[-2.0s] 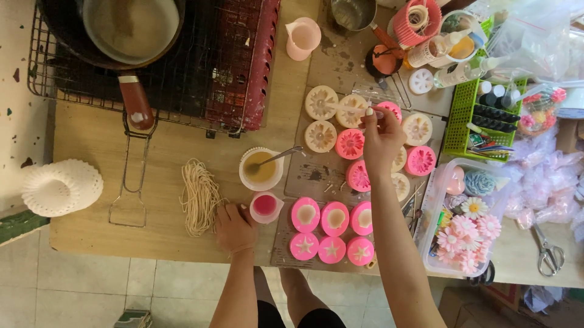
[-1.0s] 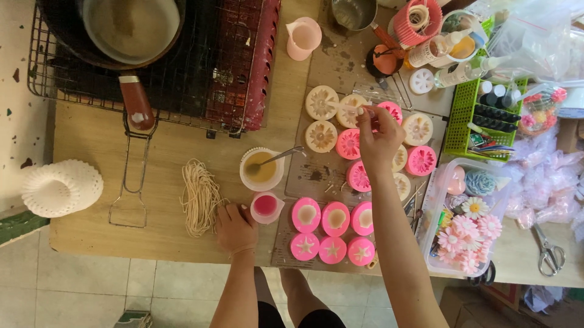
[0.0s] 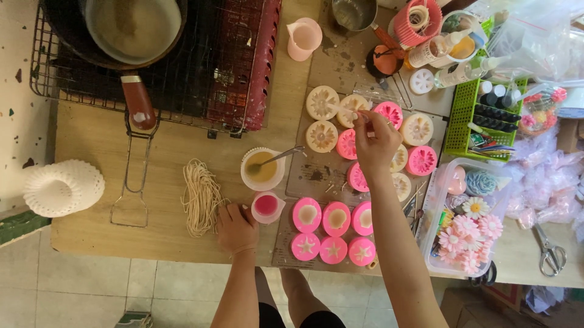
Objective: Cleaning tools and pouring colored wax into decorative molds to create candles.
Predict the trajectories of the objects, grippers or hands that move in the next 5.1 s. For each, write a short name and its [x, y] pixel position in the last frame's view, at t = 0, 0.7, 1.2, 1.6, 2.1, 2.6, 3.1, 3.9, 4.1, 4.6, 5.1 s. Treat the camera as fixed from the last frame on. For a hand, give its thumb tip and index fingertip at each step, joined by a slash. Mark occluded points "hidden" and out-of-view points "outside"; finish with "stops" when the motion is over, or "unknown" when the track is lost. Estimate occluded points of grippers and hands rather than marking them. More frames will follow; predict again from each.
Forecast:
clear plastic pipette: [352, 113] [343, 108] [357, 111] [389, 121] [382, 118] [394, 184] [277, 186] [369, 160] [398, 133] [388, 125] [387, 124]
right hand: [358, 115]/[361, 114] [353, 108]/[356, 107] [369, 116]/[371, 115] [402, 123]/[400, 125] [394, 119]/[395, 122] [401, 173]/[398, 174] [277, 187]/[280, 185] [385, 162]/[380, 161] [418, 138]/[413, 138] [396, 126]/[395, 126] [395, 125]/[394, 127]

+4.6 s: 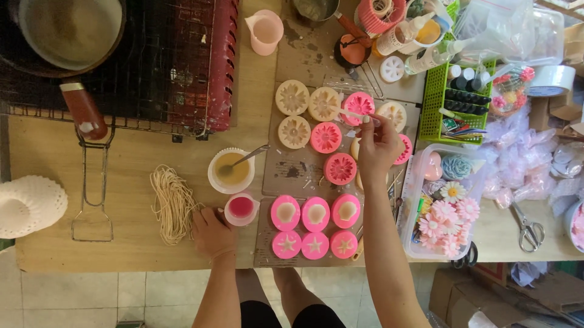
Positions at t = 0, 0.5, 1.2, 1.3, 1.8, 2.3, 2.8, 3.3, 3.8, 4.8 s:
clear plastic pipette: [360, 117] [358, 116] [355, 115] [357, 116] [279, 190] [268, 199] [250, 234] [257, 226] [269, 221] [286, 240]
right hand: [367, 117]/[367, 117] [366, 116]/[365, 118] [364, 116]/[365, 116] [368, 119]/[368, 119] [292, 192]/[294, 188] [282, 201]/[279, 198] [260, 237]/[260, 233] [261, 231]/[261, 223] [282, 225]/[283, 215] [303, 245]/[302, 237]

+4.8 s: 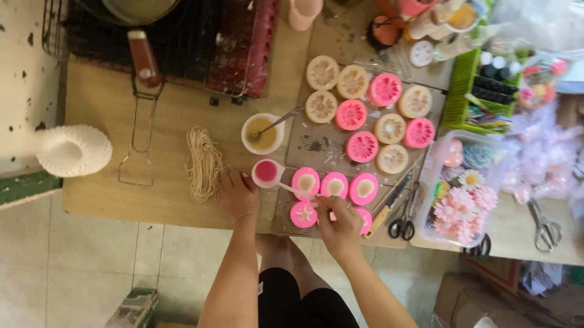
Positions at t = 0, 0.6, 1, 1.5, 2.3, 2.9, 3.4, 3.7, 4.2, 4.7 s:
clear plastic pipette: [308, 196] [325, 190] [285, 186] [284, 188] [360, 124] [346, 117] [346, 117] [345, 114] [346, 118] [282, 182]
right hand: [323, 202]/[322, 194] [348, 200]/[345, 194] [293, 189]/[293, 186] [287, 193]/[289, 186] [378, 129]/[374, 127] [357, 122]/[359, 120] [356, 122]/[356, 122] [354, 120]/[355, 119] [357, 126]/[358, 124] [293, 195]/[296, 186]

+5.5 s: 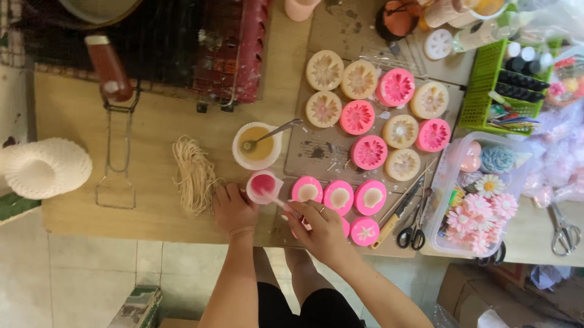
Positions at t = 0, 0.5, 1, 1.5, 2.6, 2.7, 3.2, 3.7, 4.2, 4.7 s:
clear plastic pipette: [284, 205] [400, 147] [395, 136] [392, 133] [394, 129] [394, 128] [392, 130] [372, 150] [287, 197] [284, 198]
right hand: [290, 217]/[292, 203] [423, 157]/[417, 152] [407, 141]/[405, 140] [408, 139]/[405, 140] [412, 133]/[409, 137] [411, 132]/[408, 137] [409, 132]/[407, 134] [403, 159]/[400, 163] [292, 206]/[297, 198] [287, 206]/[290, 195]

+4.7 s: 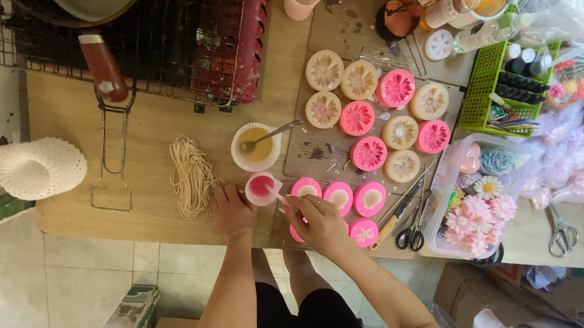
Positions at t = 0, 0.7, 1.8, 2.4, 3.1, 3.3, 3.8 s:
clear plastic pipette: [283, 200] [408, 188] [404, 176] [403, 169] [353, 222] [299, 217] [291, 225]
right hand: [286, 208]/[289, 197] [428, 199]/[422, 193] [420, 186]/[417, 185] [417, 177]/[414, 177] [373, 230]/[371, 229] [313, 227]/[316, 221] [300, 240]/[305, 234]

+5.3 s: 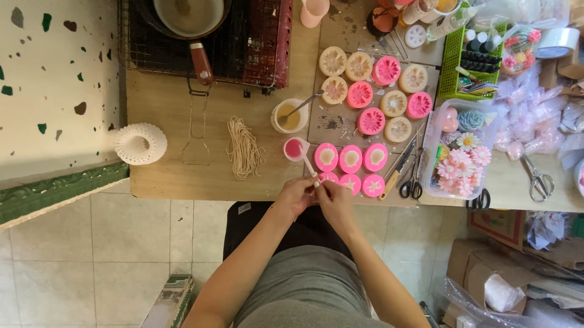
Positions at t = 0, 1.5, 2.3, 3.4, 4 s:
left hand: [314, 176]/[317, 176] [304, 162]/[306, 165] [301, 160]/[305, 162] [311, 177]/[315, 179] [312, 183]/[314, 183]

